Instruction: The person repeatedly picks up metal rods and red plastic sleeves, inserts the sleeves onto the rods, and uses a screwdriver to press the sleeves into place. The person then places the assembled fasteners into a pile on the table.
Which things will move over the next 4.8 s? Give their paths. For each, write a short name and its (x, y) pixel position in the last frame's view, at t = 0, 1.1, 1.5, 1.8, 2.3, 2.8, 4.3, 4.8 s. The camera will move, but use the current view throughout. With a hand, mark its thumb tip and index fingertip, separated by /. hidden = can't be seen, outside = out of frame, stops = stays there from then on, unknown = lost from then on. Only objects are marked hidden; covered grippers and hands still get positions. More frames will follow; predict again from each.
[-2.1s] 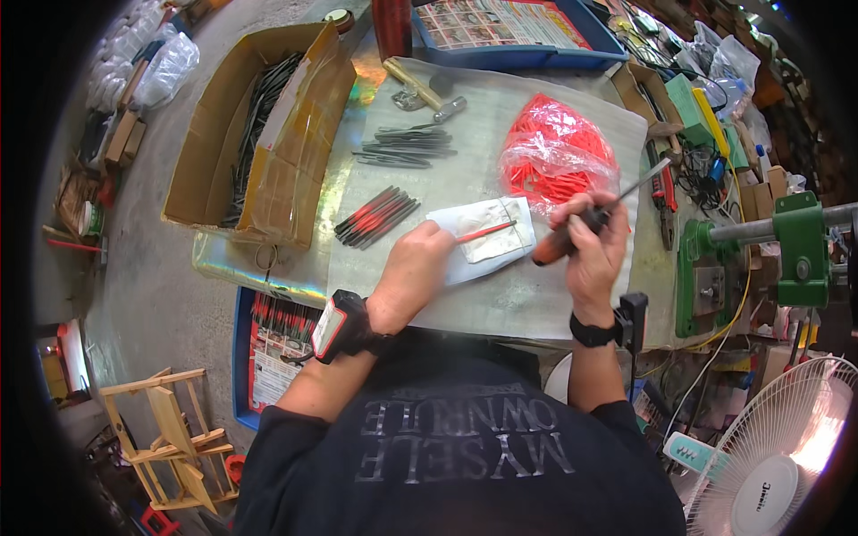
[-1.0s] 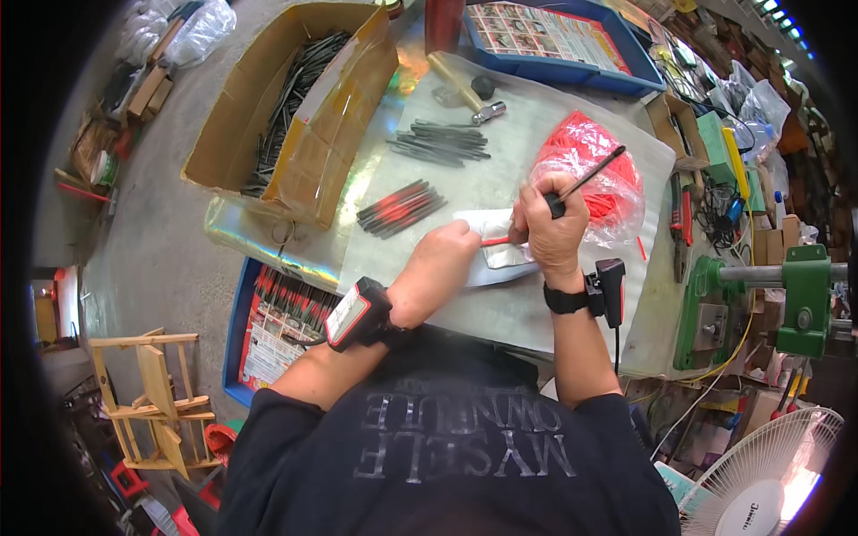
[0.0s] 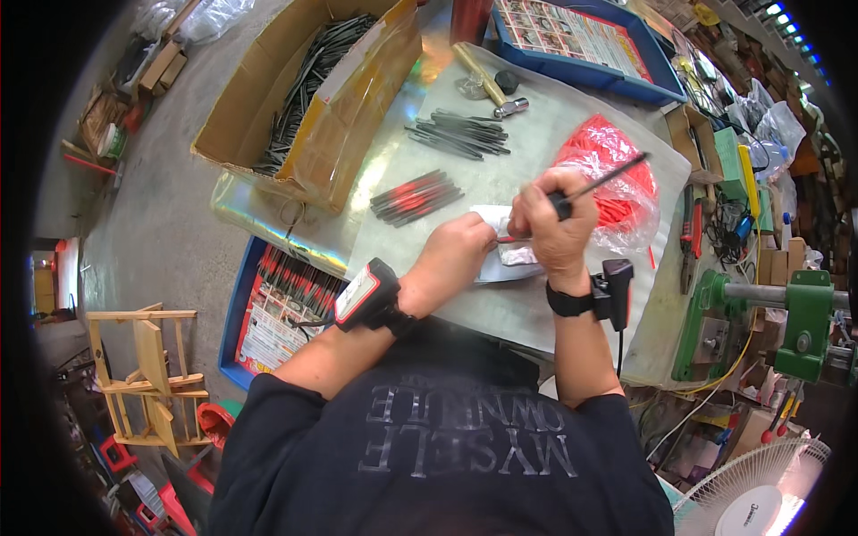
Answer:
screwdriver with orange and black handle: (563, 204) (617, 298) (621, 294) stops
dark metal rod with red sleeve: (509, 240) (408, 190) hidden hidden hidden hidden hidden hidden
dark metal rod: hidden hidden hidden (445, 126) (509, 219) (522, 265) (539, 225) (531, 231)
red plastic sleeve: hidden hidden hidden hidden hidden (589, 229) (532, 266) (541, 247)
left hand: (491, 242)/(487, 241) (386, 200)/(386, 195) (426, 149)/(432, 142) (426, 146)/(428, 146) (479, 228)/(492, 210) (499, 284)/(497, 274) (518, 257)/(524, 243) (514, 260)/(520, 245)
right hand: (513, 189)/(532, 184) (628, 277)/(632, 266) (618, 286)/(628, 278) (632, 283)/(644, 272) (586, 265)/(585, 248) (587, 233)/(579, 227) (551, 269)/(554, 261) (524, 255)/(519, 261)

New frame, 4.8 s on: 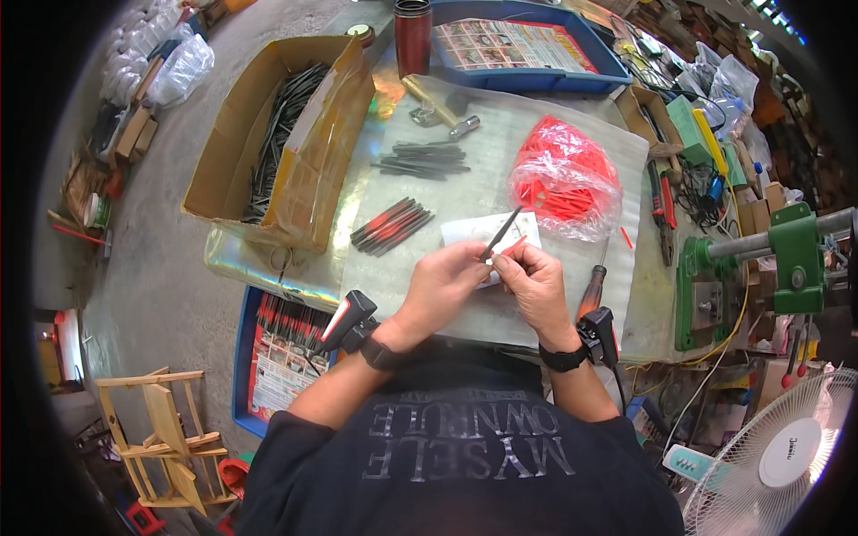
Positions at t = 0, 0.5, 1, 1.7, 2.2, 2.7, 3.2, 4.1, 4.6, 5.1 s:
screwdriver with orange and black handle: (598, 273) (598, 273) (598, 273) (600, 269) (630, 267) (602, 210) (554, 194) (535, 211) (504, 218) (505, 211)
dark metal rod: (499, 236) (498, 243) (498, 244) (483, 238) (487, 242) (488, 243) (488, 244) (485, 245) stops
red plastic sleeve: (511, 249) (500, 246) (500, 243) (486, 237) (490, 241) (492, 242) (491, 244) (486, 245) (485, 241) (483, 237)
left hand: (488, 266)/(491, 251) (489, 278)/(492, 273) (489, 277)/(494, 274) (453, 257)/(452, 251) (455, 252)/(456, 249) (455, 253)/(456, 254) (456, 252)/(459, 254) (463, 251)/(463, 251) stops
right hand: (497, 260)/(494, 266) (496, 259)/(493, 257) (493, 260)/(493, 256) (582, 252)/(594, 242) (615, 268)/(631, 250) (553, 184)/(561, 189) (524, 175)/(531, 182) (504, 197)/(512, 207) (484, 202)/(493, 208) (478, 199)/(486, 207)

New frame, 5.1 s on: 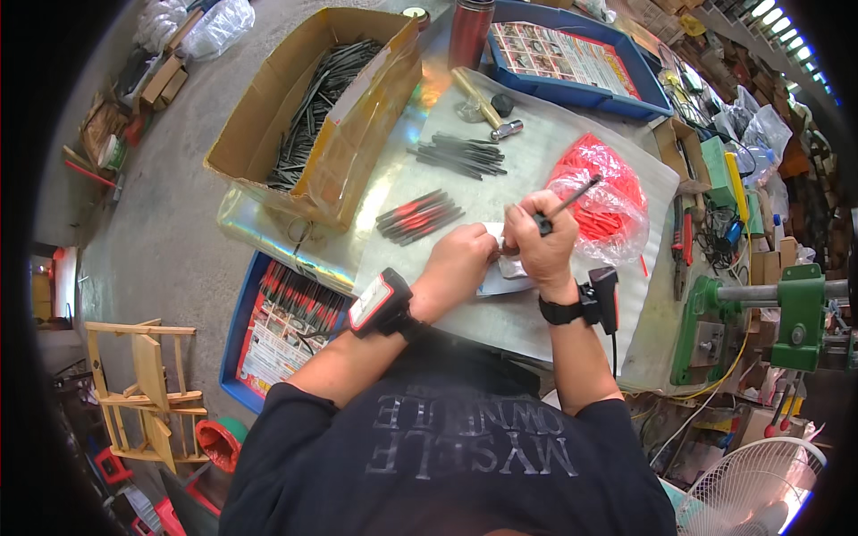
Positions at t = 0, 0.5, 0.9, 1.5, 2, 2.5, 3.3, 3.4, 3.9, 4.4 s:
screwdriver with orange and black handle: (543, 222) (597, 241) (623, 297) (612, 303) stops
dark metal rod: (504, 251) (509, 240) (411, 209) hidden hidden hidden hidden hidden hidden hidden
red plastic sleeve: (510, 243) (510, 239) (411, 209) hidden hidden hidden hidden hidden hidden hidden
dark metal rod: hidden hidden hidden hidden hidden (455, 189) (508, 258) (518, 261) (501, 248) (497, 247)
left hand: (489, 253)/(489, 253) (472, 244)/(472, 243) (389, 219)/(387, 221) (414, 181)/(417, 173) (424, 163)/(427, 160) (437, 197)/(443, 192) (486, 263)/(491, 261) (484, 271)/(485, 270) stops
right hand: (515, 205)/(523, 215) (575, 221)/(576, 231) (626, 281)/(627, 275) (605, 300)/(618, 293) (619, 295)/(628, 284) (575, 264)/(579, 249) (528, 260)/(530, 247) (543, 253)/(545, 236) (572, 213)/(578, 210) (569, 219)/(573, 217)

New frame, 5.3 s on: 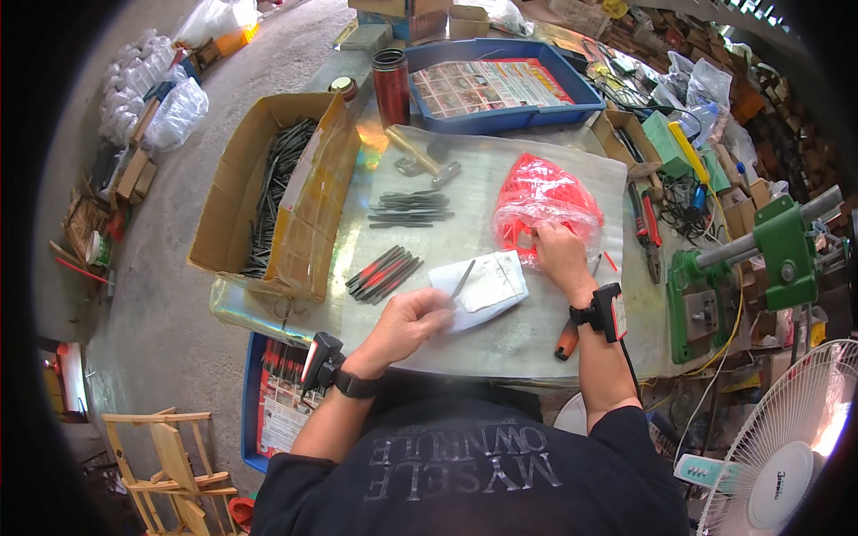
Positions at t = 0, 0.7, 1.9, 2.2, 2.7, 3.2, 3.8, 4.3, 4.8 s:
screwdriver with orange and black handle: (585, 300) (585, 300) (585, 300) (585, 300) (585, 300) (585, 300) (585, 300) (585, 307) (580, 269)
dark metal rod: (457, 288) (478, 271) (480, 277) (481, 278) (479, 277) (491, 272) (476, 276) (469, 278) (473, 282)
red plastic sleeve: hidden (492, 283) (483, 274) (484, 274) (481, 277) (492, 272) (479, 273) (472, 276) (475, 282)
left hand: (450, 314)/(452, 312) (482, 302)/(487, 295) (478, 310)/(482, 306) (479, 309)/(484, 306) (481, 309)/(484, 310) (479, 308)/(488, 306) (457, 298)/(458, 288) (445, 293)/(447, 288) (444, 295)/(449, 291)
right hand: (538, 237)/(539, 234) (500, 270)/(494, 264) (480, 292)/(481, 291) (481, 289)/(483, 294) (481, 288)/(479, 291) (484, 282)/(479, 284) (552, 267)/(553, 264) (574, 305)/(596, 282) (583, 274)/(586, 248)

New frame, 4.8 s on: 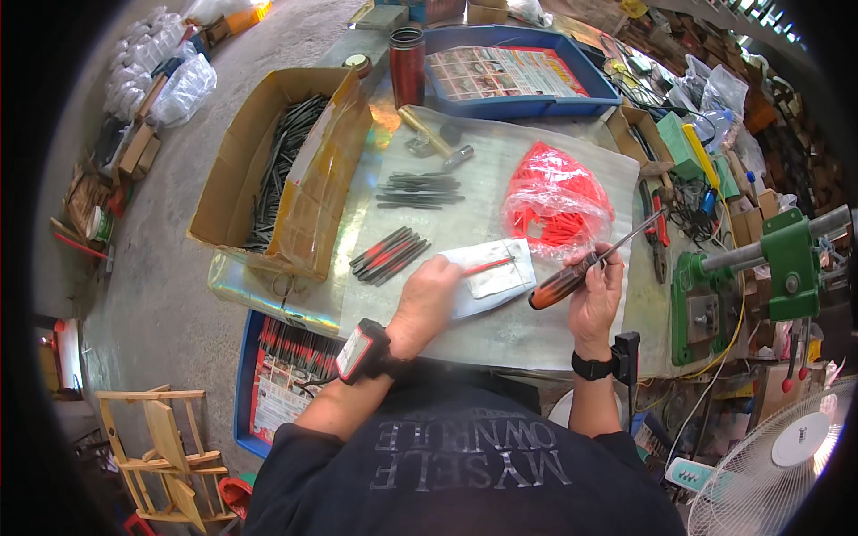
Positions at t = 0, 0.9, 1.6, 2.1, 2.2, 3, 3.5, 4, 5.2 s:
screwdriver with orange and black handle: (591, 261) (577, 239) (554, 240) (559, 245) (519, 237) (484, 244) (493, 242) (528, 236) (582, 297)
dark metal rod: (480, 268) (484, 268) (482, 270) (484, 270) (483, 269) (476, 269) (472, 269) (478, 268) (390, 246)
red plastic sleeve: (483, 268) (487, 268) (484, 270) (485, 270) (483, 269) hidden hidden (478, 268) (393, 246)
left hand: (450, 280)/(455, 276) (449, 286)/(456, 280) (452, 285)/(456, 281) (455, 282)/(461, 277) (458, 281)/(462, 275) (460, 274)/(461, 274) (460, 275)/(459, 274) (458, 273)/(459, 274) (380, 240)/(380, 237)
right hand: (593, 267)/(597, 242) (524, 224)/(532, 228) (509, 227)/(515, 229) (507, 236)/(517, 237) (493, 229)/(502, 232) (469, 234)/(477, 234) (467, 237)/(474, 237) (501, 225)/(507, 228) (571, 290)/(576, 294)

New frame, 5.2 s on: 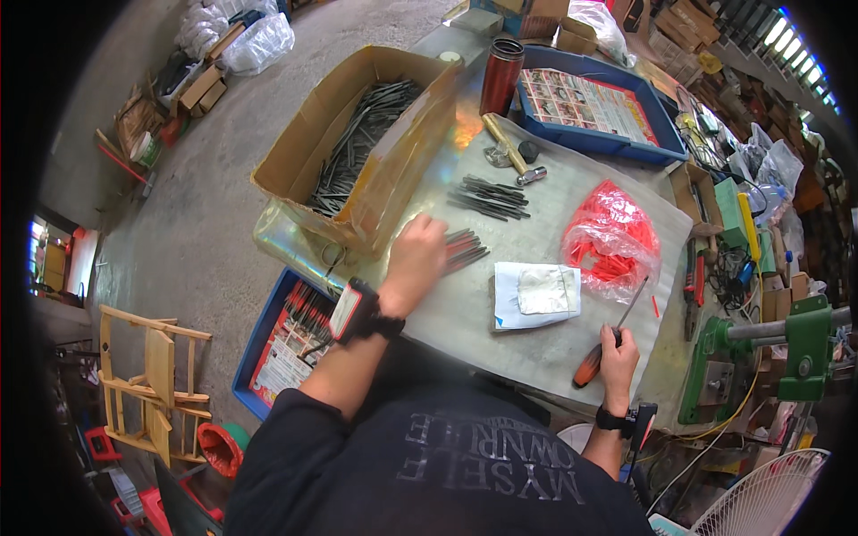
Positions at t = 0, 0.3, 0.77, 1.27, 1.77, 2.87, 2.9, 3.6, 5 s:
dark metal rod: hidden hidden hidden (485, 210) (525, 273) (530, 295) (530, 294) (529, 284) (524, 287)
left hand: (442, 235)/(443, 233) (469, 211)/(476, 203) (471, 209)/(476, 206) (470, 206)/(473, 204) (520, 283)/(520, 275) (534, 301)/(535, 309) (533, 300)/(534, 308) (533, 296)/(536, 290) (528, 301)/(534, 298)
right hand: (606, 327)/(609, 332) (603, 338)/(603, 341) (597, 341)/(598, 344) (594, 341)/(602, 342) (599, 331)/(604, 322) (574, 288)/(576, 286) (576, 286)/(579, 283) (573, 260)/(581, 264) (579, 256)/(587, 260)

